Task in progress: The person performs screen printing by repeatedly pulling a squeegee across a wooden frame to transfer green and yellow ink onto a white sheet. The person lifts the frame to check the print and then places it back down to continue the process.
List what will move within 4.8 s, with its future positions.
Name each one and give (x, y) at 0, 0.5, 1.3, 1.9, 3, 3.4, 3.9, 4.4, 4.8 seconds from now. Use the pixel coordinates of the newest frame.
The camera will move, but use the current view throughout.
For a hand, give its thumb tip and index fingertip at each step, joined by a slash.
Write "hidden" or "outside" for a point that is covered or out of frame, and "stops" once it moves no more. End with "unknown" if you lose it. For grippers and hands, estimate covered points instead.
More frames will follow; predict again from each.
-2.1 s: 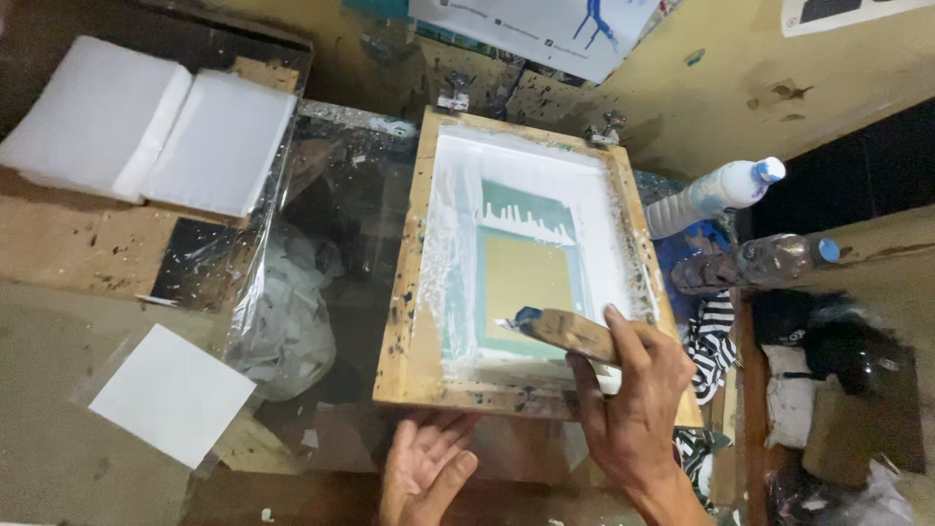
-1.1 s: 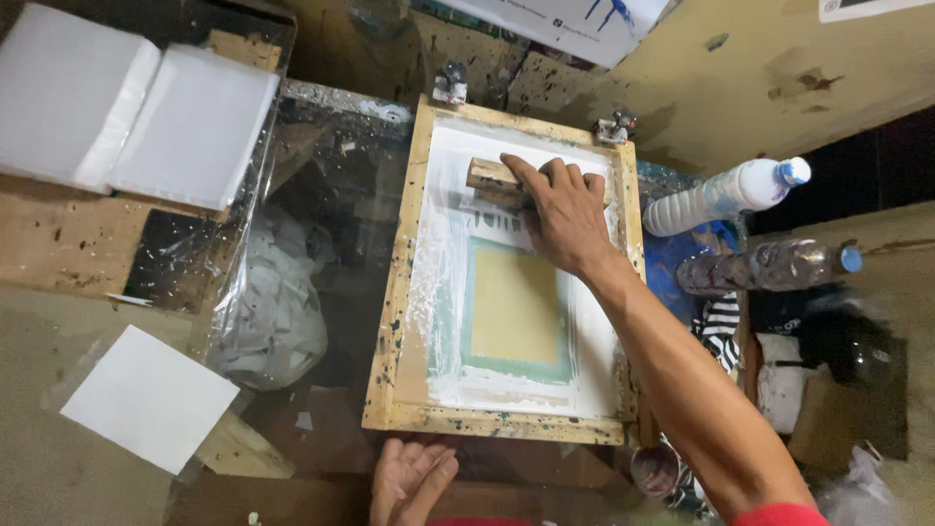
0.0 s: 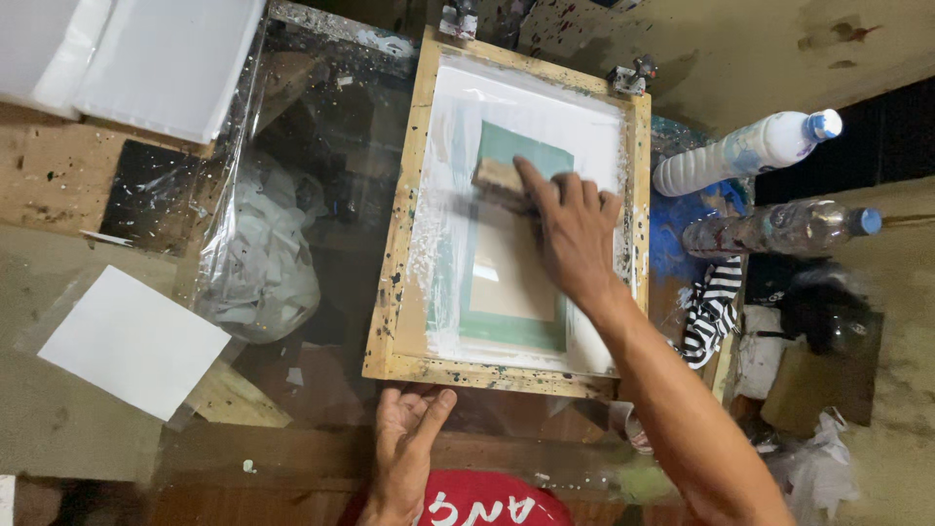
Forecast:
wooden squeegee: (526, 187) (519, 280) (519, 184) (505, 291) (528, 173) (834, 173) outside outside (933, 96)
wooden screen printing frame: (519, 219) (516, 216) (515, 213) (512, 212) (515, 218) (589, 172) (623, 98) (649, 104) (661, 121)
white printed sheet: hidden hidden hidden hidden hidden hidden (504, 264) (512, 264) (535, 261)
left hand: (448, 402)/(432, 374) (443, 388)/(423, 398) (442, 386)/(430, 396) (445, 384)/(435, 378) (454, 409)/(417, 410) (501, 346)/(502, 313) (479, 209)/(475, 206) (502, 197)/(490, 195) (509, 215)/(495, 220)
right hand: (546, 216)/(524, 167) (527, 317)/(519, 259) (528, 217)/(516, 164) (534, 322)/(504, 272) (541, 217)/(531, 153) (751, 228)/(919, 199) (896, 55)/(921, 43) (906, 36)/outside (874, 46)/outside

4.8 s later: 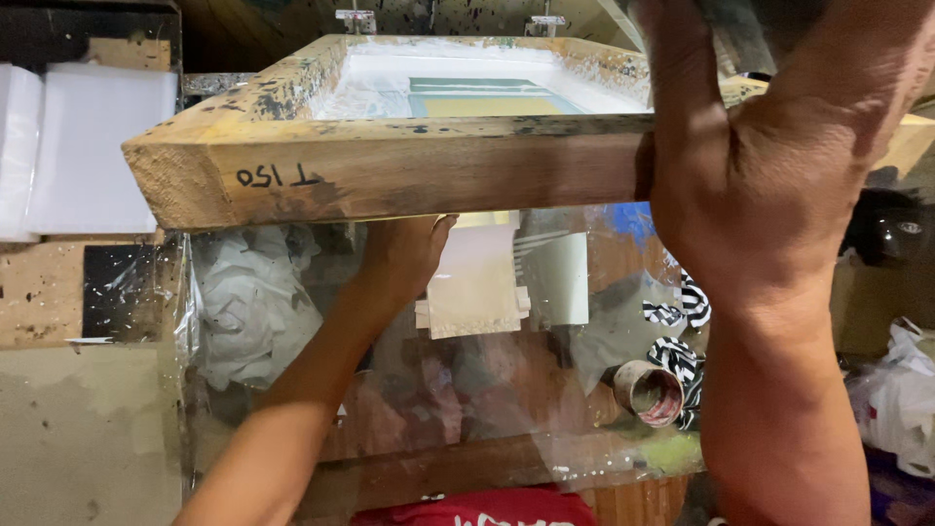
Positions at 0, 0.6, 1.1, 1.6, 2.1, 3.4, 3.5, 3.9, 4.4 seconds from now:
wooden squeegee: (745, 32) (631, 201) (570, 292) (482, 129) (458, 154) (456, 221) (448, 189) (474, 321) (471, 325)
wooden screen printing frame: (489, 129) (486, 146) (453, 219) (488, 225) (486, 227) (467, 221) stops
white printed sheet: (473, 272) (153, 396) outside outside outside outside outside hidden hidden
left hand: (452, 227)/(442, 234) (46, 399)/(41, 392) (261, 459)/(213, 417) (465, 443)/(411, 419) (467, 446)/(431, 435) (437, 411)/(434, 413) stops
right hand: outside (664, 172)/(658, 101) (572, 333)/(661, 284) (494, 165)/(478, 102) (482, 186)/(445, 137) (477, 248)/(447, 203) (472, 222)/(440, 171) (490, 337)/(464, 299) (488, 343)/(465, 304)

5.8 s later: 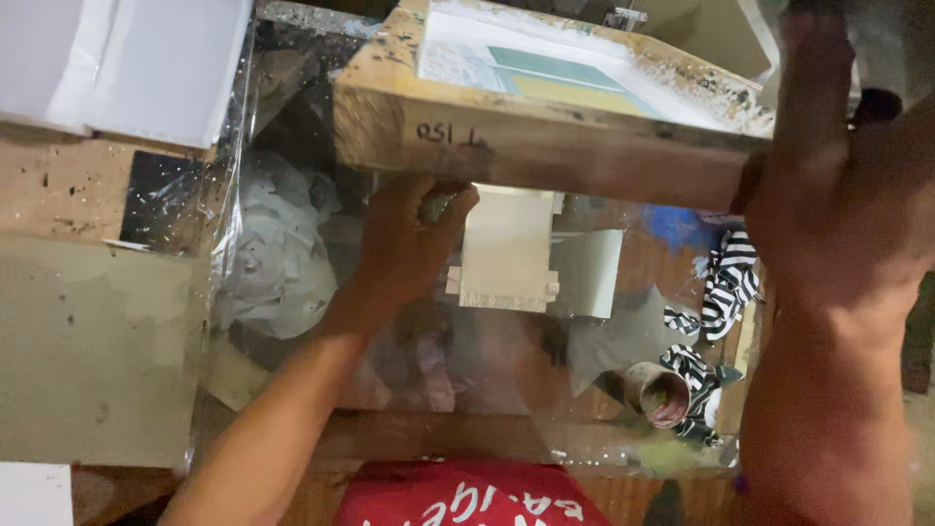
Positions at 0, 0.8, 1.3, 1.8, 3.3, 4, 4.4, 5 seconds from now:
wooden squeegee: (862, 44) (913, 1) (878, 42) (808, 95) (522, 112) (520, 121) (511, 309) (503, 299)
wooden screen printing frame: (570, 110) (633, 79) (647, 111) (604, 160) (521, 209) (520, 208) (517, 200) (514, 198)
white printed sheet: (507, 245) (511, 250) (525, 249) (263, 293) (177, 314) (177, 314) (177, 314) hidden
left hand: (471, 212)/(471, 200) (492, 187)/(481, 192) (495, 199)/(492, 190) (149, 268)/(143, 265) (460, 413)/(432, 383) (460, 411)/(433, 379) (452, 399)/(430, 378) (445, 377)/(438, 379)
right hand: (828, 22)/(844, 25) outside (788, 8)/outside (751, 128)/outside (540, 151)/(520, 83) (542, 147)/(513, 101) (542, 334)/(505, 290) (528, 330)/(496, 284)

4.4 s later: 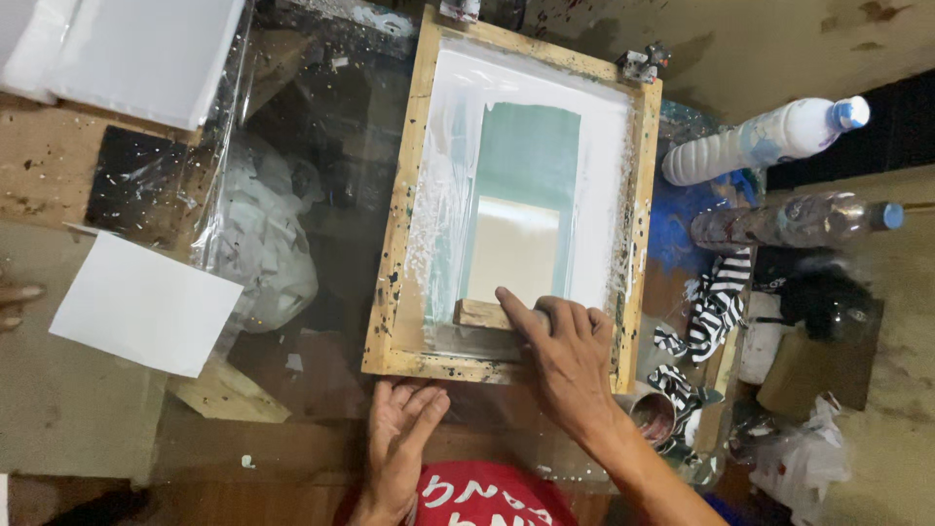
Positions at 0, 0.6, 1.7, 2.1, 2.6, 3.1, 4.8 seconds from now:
wooden squeegee: (511, 317) (503, 306) (511, 165) (507, 288) (502, 273) (506, 239) hidden
left hand: (443, 406)/(420, 384) (436, 383)/(428, 384) (436, 385)/(426, 368) (437, 383)/(427, 371) (439, 382)/(430, 372) (441, 385)/(429, 373) (495, 183)/(489, 155)
right hand: (541, 345)/(507, 297) (526, 340)/(497, 290) (526, 210)/(514, 150) (529, 316)/(505, 270) (525, 309)/(503, 258) (515, 271)/(508, 223) unknown

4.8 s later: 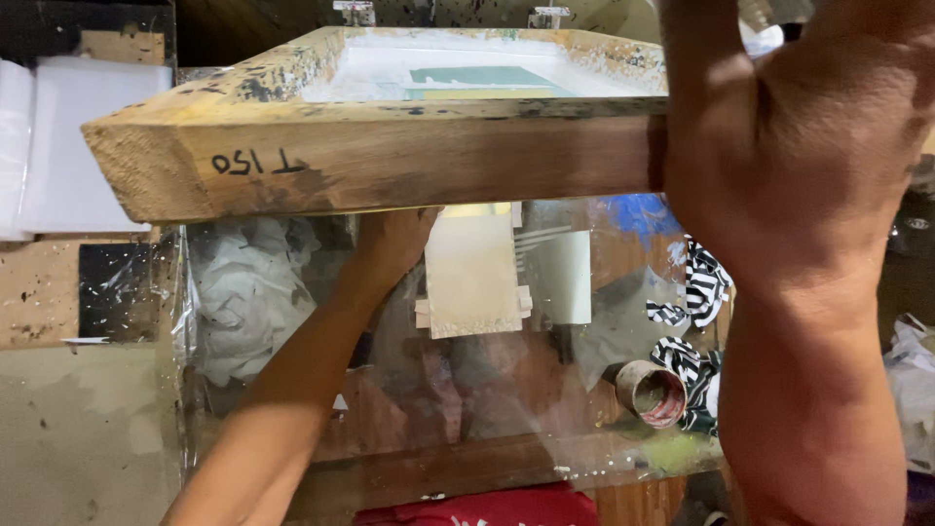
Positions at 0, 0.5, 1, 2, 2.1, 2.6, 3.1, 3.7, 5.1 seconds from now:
wooden squeegee: hidden hidden (602, 61) (468, 295) (466, 242) (460, 184) (480, 329) (464, 314) (462, 283)
wooden screen printing frame: hidden hidden (492, 170) (475, 231) (474, 228) (474, 229) (470, 222) (468, 227) (463, 230)
white printed sheet: (472, 272) (479, 281) (189, 377) (82, 451) (82, 451) (82, 451) (82, 451) hidden hidden
left hand: (441, 208)/(430, 182) (442, 242)/(434, 265) (48, 408)/(47, 405) (439, 457)/(417, 441) (441, 455)/(418, 437) (439, 446)/(416, 434) (432, 432)/(405, 452) (428, 415)/(416, 406) (428, 415)/(417, 400)

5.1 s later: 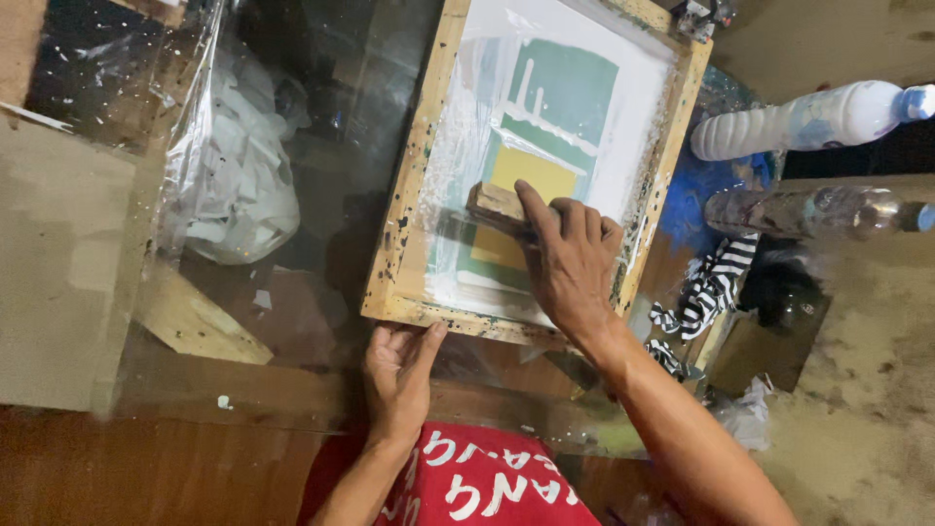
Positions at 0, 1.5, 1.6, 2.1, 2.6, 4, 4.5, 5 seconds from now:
wooden squeegee: (523, 215) hidden outside outside outside (609, 15) (540, 288) (515, 285)
wooden screen printing frame: (544, 161) hidden (878, 25) outside outside hidden (545, 167) (539, 159)
white printed sheet: hidden (512, 213) (513, 216) (531, 223) (374, 205) (109, 249) stops
left hand: (439, 337)/(424, 319) (513, 144)/(491, 144) (518, 142)/(499, 140) (539, 143)/(529, 127) (274, 160)/(279, 148) unknown

